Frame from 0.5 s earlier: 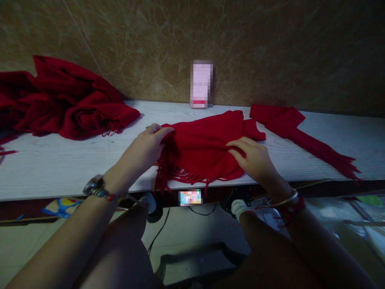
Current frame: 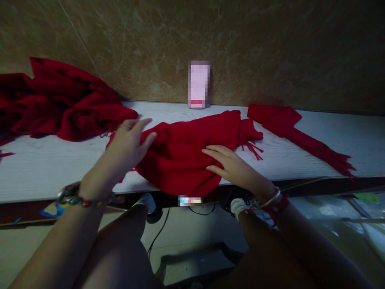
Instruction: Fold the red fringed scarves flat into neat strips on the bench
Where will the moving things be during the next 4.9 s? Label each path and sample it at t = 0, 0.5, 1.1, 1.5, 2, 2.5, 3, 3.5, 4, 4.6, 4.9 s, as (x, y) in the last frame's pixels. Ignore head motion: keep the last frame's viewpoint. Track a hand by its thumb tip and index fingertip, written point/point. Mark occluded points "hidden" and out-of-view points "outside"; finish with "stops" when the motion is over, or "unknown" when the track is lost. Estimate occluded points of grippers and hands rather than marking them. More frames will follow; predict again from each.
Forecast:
wide red fringed scarf: (186, 149) (183, 145) (143, 138) (152, 138) (152, 138) (155, 143) (152, 143) (156, 144) (155, 143) (154, 143) (155, 140)
left hand: (150, 137)/(149, 121) (154, 138)/(159, 134) (165, 144)/(167, 127) (128, 127)/(131, 121) (114, 132)/(120, 117) (159, 136)/(162, 127) (159, 145)/(157, 126) (141, 146)/(145, 129) (166, 147)/(165, 132) (165, 146)/(172, 129) (133, 131)/(144, 116)
right hand: (206, 166)/(198, 152) (225, 148)/(221, 133) (219, 156)/(215, 150) (249, 135)/(251, 137) (253, 138)/(257, 135) (197, 158)/(199, 150) (222, 141)/(220, 144) (271, 145)/(276, 139) (235, 149)/(232, 144) (247, 146)/(243, 147) (266, 142)/(260, 140)

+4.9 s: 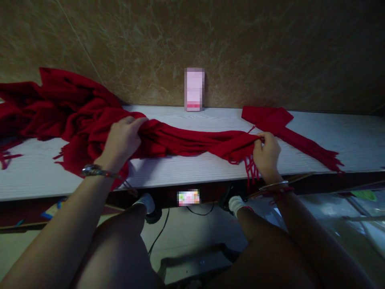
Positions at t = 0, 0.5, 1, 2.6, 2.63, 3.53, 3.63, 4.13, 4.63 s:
wide red fringed scarf: (153, 140) (158, 152) (155, 151) (144, 66) (144, 60) (148, 139) (146, 141) (141, 144) (142, 146)
left hand: (133, 132)/(144, 119) (153, 148)/(163, 125) (172, 158)/(170, 148) (105, 68)/(116, 61) (104, 69)/(117, 61) (175, 144)/(174, 135) (169, 147)/(169, 137) (175, 141)/(176, 134) (193, 140)/(189, 130)
right hand: (257, 141)/(252, 138) (245, 149)/(232, 142) (232, 146)/(235, 156) (297, 33)/(291, 9) (305, 25)/outside (215, 149)/(214, 140) (221, 150)/(220, 141) (221, 154)/(214, 147) (234, 157)/(226, 162)

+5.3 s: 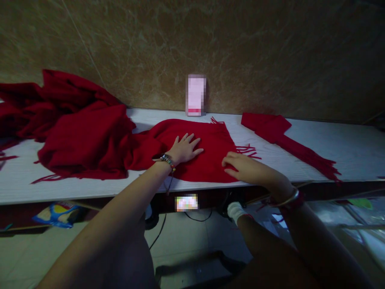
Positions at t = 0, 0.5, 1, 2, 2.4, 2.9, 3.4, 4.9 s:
left hand: (201, 149)/(199, 139) (203, 148)/(199, 137) (212, 164)/(208, 147) (213, 151)/(209, 141) (216, 155)/(212, 144) (214, 154)/(212, 144) (214, 154)/(212, 145) (213, 151)/(210, 143)
right hand: (227, 168)/(224, 169) (249, 166)/(242, 168) (265, 167)/(252, 171) (247, 151)/(241, 150) (252, 157)/(247, 155) (240, 155)/(230, 153) (247, 151)/(236, 146) (239, 165)/(233, 164)

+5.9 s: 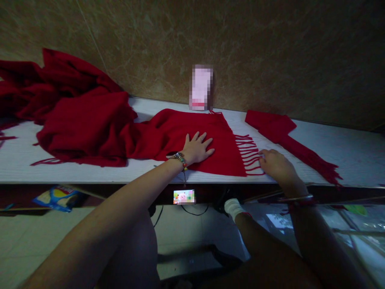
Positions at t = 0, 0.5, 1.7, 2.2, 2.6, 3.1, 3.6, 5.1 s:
wide red fringed scarf: (144, 140) (144, 140) (144, 141) (140, 145) (142, 144) (140, 143) (159, 137) (173, 147)
narrow folded red scarf: (287, 140) (287, 140) (287, 140) (287, 140) (287, 140) (287, 140) (285, 139) (317, 142)
left hand: (214, 149)/(212, 139) (206, 157)/(205, 145) unknown
right hand: (263, 156)/(259, 154) (223, 164)/(218, 152) (234, 122)/(240, 122) (210, 119)/(211, 116) (234, 114)/(231, 108) (247, 120)/(242, 115) (277, 145)/(279, 135) (321, 146)/(321, 141)

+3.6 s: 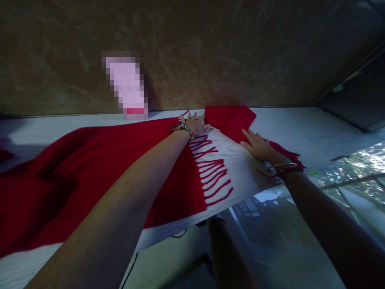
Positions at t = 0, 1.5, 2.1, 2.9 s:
wide red fringed scarf: (60, 185) (101, 188) (19, 191) (48, 179)
narrow folded red scarf: (247, 134) (275, 132) (272, 138) (272, 138)
left hand: (210, 124)/(204, 114) (212, 121)/(215, 109) (128, 157)/(130, 142) (71, 162)/(81, 144)
right hand: (240, 143)/(241, 131) (279, 135)/(279, 129) (192, 140)/(191, 132) (178, 159)/(179, 146)

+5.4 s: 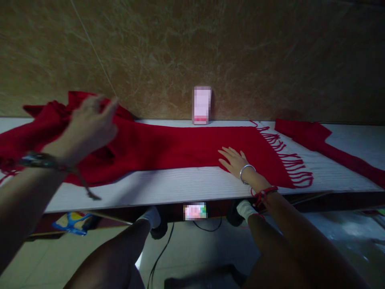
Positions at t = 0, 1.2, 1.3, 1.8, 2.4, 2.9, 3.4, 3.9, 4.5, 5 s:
wide red fringed scarf: (144, 147) (149, 151) (149, 152) (150, 153) (150, 153) (151, 154) (153, 155) (151, 156) (154, 160) (149, 158)
right hand: (219, 160)/(215, 152) (232, 173)/(230, 158) (233, 174)/(231, 158) (243, 177)/(245, 157) (245, 158)/(247, 146) (229, 170)/(231, 157) (233, 168)/(232, 156) (245, 164)/(240, 165) (251, 163)/(246, 156) (231, 164)/(229, 152)

